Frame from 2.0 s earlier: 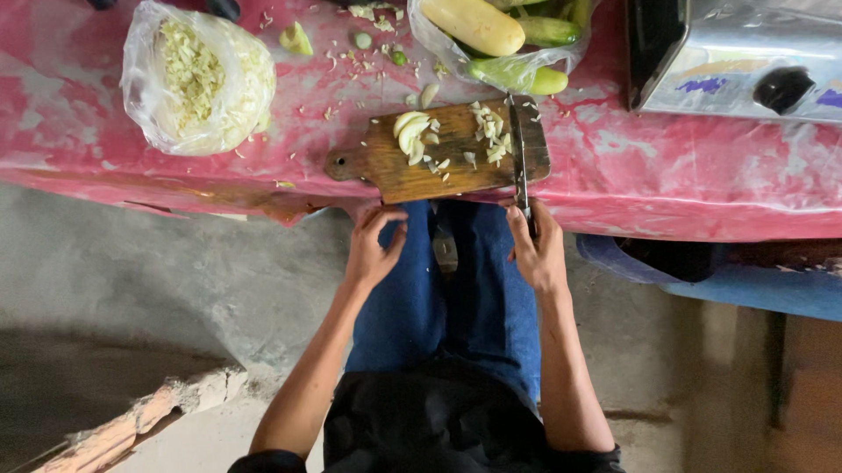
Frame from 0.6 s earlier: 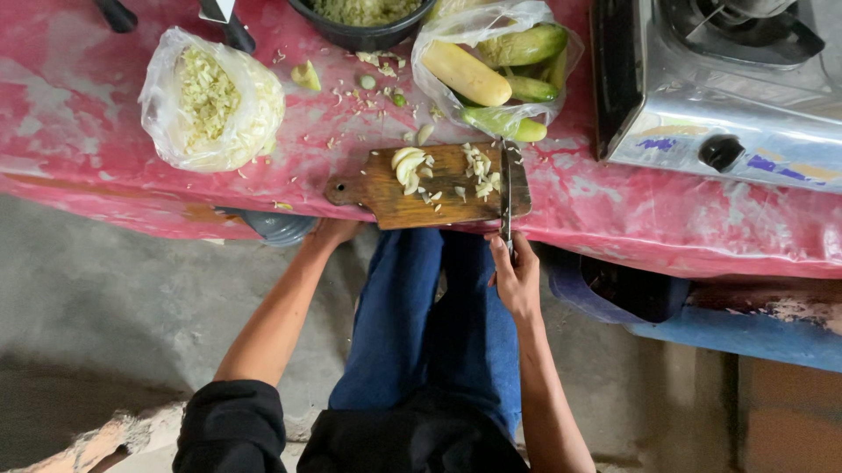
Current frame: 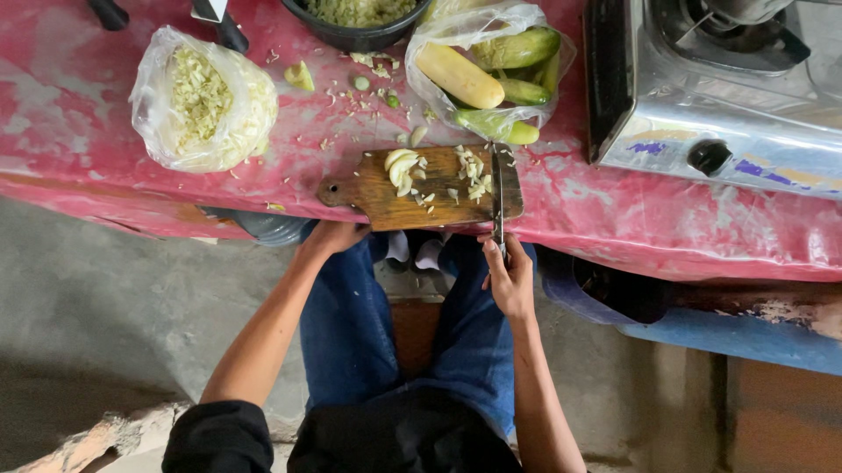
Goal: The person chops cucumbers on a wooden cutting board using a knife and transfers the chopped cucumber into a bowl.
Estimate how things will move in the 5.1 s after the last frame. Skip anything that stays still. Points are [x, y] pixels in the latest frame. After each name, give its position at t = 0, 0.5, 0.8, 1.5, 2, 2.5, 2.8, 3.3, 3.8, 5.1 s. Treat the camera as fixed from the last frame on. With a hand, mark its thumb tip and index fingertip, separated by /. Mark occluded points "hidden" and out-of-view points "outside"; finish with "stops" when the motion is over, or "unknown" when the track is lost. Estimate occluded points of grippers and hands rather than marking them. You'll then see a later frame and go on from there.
kitchen knife with black handle: [497, 206] [498, 206] [485, 203] [479, 210] [479, 207] [475, 208] [477, 211] [472, 213] [467, 215] [459, 220]
left hand: [371, 227]/[370, 218] [403, 273]/[409, 258] [397, 175]/[395, 146] [402, 186]/[399, 156] [384, 190]/[380, 180] [389, 218]/[385, 211] [397, 236]/[389, 228] [383, 262]/[384, 250] [412, 196]/[412, 162] [400, 184]/[401, 177]
right hand: [489, 242]/[482, 239] [490, 241]/[483, 251] [482, 244]/[476, 247] [480, 248]/[474, 247] [480, 249]/[473, 240] [476, 252]/[470, 245] [479, 253]/[472, 244] [473, 252]/[468, 247] [467, 254]/[468, 246] [463, 257]/[467, 233]

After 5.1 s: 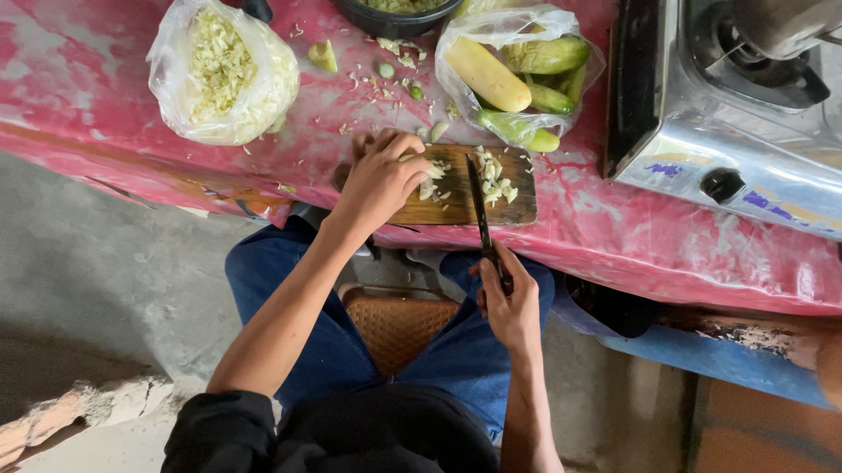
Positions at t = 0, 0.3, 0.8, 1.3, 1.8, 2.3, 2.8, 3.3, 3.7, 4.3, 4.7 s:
kitchen knife with black handle: [483, 223] [488, 224] [491, 221] [491, 221] [483, 225] [479, 218] [482, 217] [482, 206] [477, 215] [482, 213] [472, 203]
bunch of pale cucumber slices: [424, 167] [426, 168] [458, 190] [454, 189] [462, 186] stops
left hand: [425, 179]/[427, 172] [423, 178]/[421, 172] [460, 189]/[455, 186] [456, 194]/[458, 181] [452, 194]/[457, 186] [456, 189]/[453, 188] [451, 192]/[458, 184] [451, 192]/[461, 182] [455, 191]/[453, 188] [454, 193]/[459, 187] [452, 194]/[460, 184]
right hand: [484, 262]/[489, 237] [489, 264]/[498, 236] [491, 259]/[496, 236] [490, 263]/[499, 236] [482, 265]/[494, 240] [477, 254]/[490, 230] [483, 257]/[495, 233] [481, 233]/[493, 211] [473, 248]/[486, 226] [479, 249]/[491, 227] [472, 238]/[481, 214]

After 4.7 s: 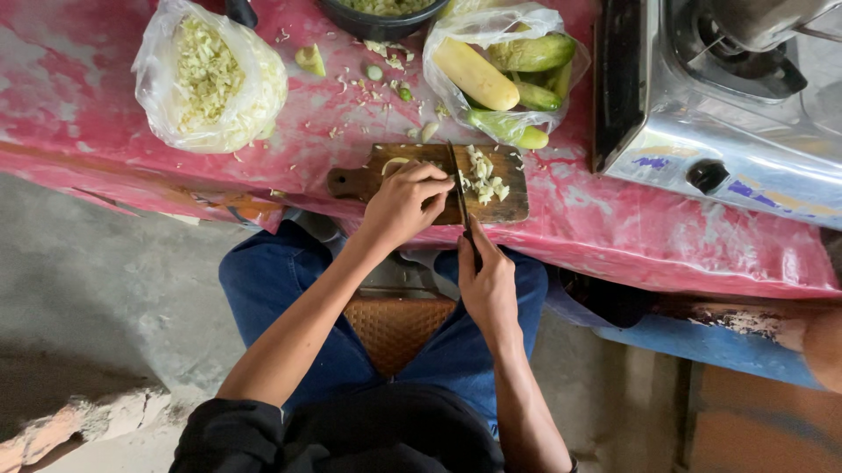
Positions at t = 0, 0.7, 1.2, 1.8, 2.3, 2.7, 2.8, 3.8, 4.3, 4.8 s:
kitchen knife with black handle: [463, 205] [465, 215] [463, 212] [480, 211] [463, 215] [462, 215] [461, 217] [465, 219] [469, 203] [472, 212]

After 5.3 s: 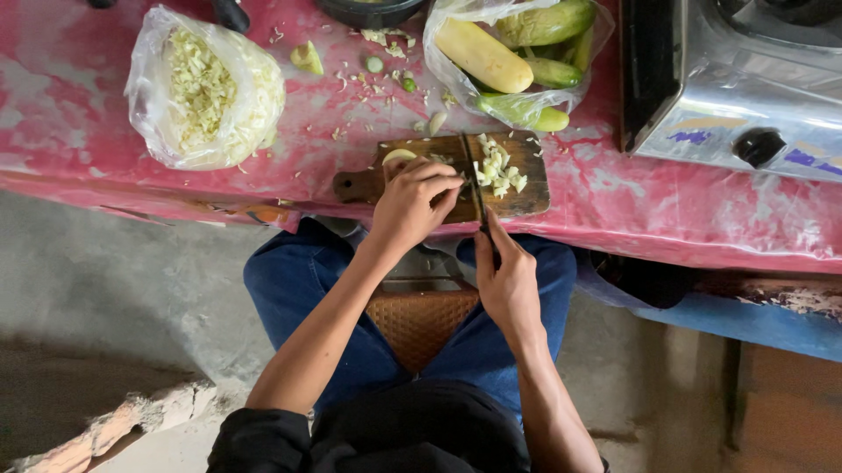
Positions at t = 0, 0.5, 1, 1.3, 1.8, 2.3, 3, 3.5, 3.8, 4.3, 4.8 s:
kitchen knife with black handle: [479, 200] [478, 210] [473, 206] [487, 208] [495, 210] [481, 216] [473, 206] [475, 203] [470, 212] [472, 207] [462, 198]
bunch of pale cucumber slices: [460, 179] [461, 180] [455, 179] [421, 180] [431, 185] [448, 176] stops
left hand: [456, 189]/[458, 183] [452, 190]/[455, 181] [453, 190]/[454, 182] [432, 171]/[438, 154] [426, 195]/[427, 182] [445, 180]/[440, 174] [441, 185]/[443, 175] [444, 186]/[445, 179] [442, 184]/[443, 178] [441, 190]/[438, 174] [442, 183]/[440, 179]
right hand: [480, 235]/[488, 208] [480, 250]/[491, 223] [475, 243]/[484, 214] [488, 241]/[497, 214] [495, 248]/[506, 222] [482, 259]/[495, 231] [477, 244]/[487, 217] [475, 237]/[483, 211] [471, 247]/[480, 220] [472, 247]/[481, 221] [464, 236]/[473, 208]

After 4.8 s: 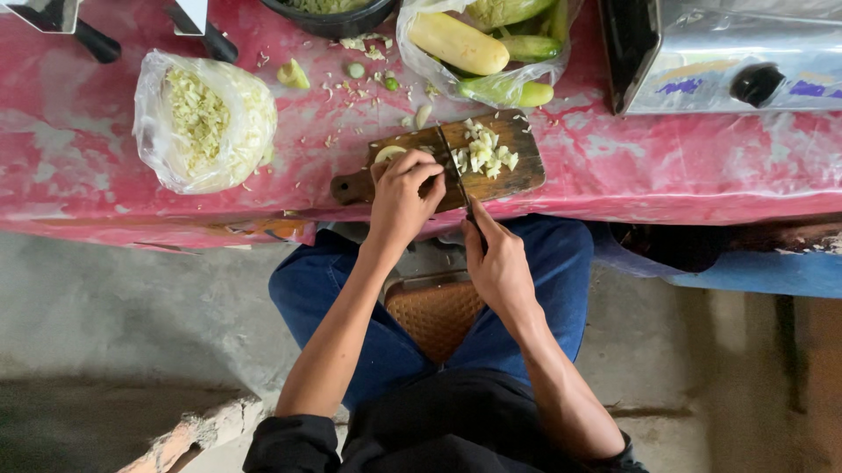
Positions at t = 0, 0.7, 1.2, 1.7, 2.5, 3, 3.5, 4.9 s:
bunch of pale cucumber slices: [441, 164] [438, 166] [389, 160] [406, 164] [434, 167] stops
left hand: [442, 175]/[440, 171] [439, 179]/[437, 174] [393, 155]/[392, 138] [405, 170]/[403, 161] [432, 178]/[433, 175] stops
right hand: [468, 223]/[474, 194] [464, 222]/[468, 191] [479, 235]/[486, 206] [480, 235]/[487, 206] [467, 235]/[474, 204] [468, 235]/[476, 207] [470, 231]/[477, 203] [470, 227]/[476, 205]

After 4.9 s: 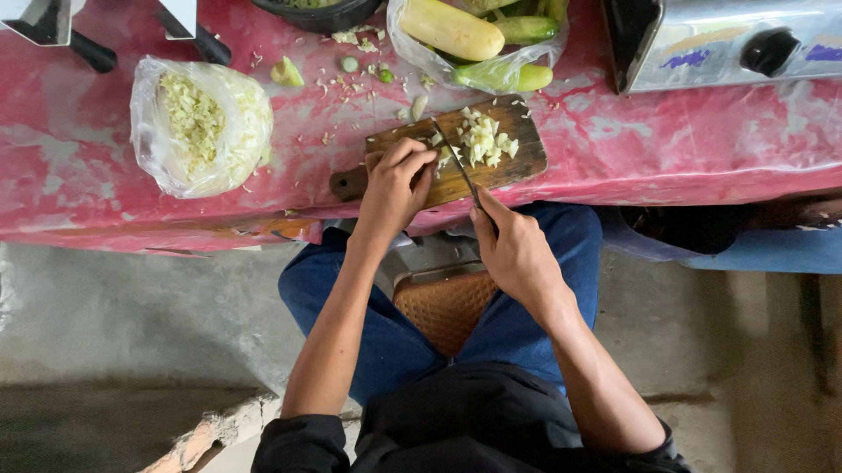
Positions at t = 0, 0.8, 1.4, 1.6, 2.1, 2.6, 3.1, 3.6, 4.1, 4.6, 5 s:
right hand: [475, 212]/[481, 189] [468, 218]/[474, 189] [466, 210]/[471, 183] [473, 204]/[478, 183] [469, 216]/[474, 189] [468, 215]/[473, 190] [468, 211]/[472, 187] [479, 220]/[487, 198] [466, 202]/[469, 177] [461, 207]/[466, 182] [474, 207]/[478, 189]

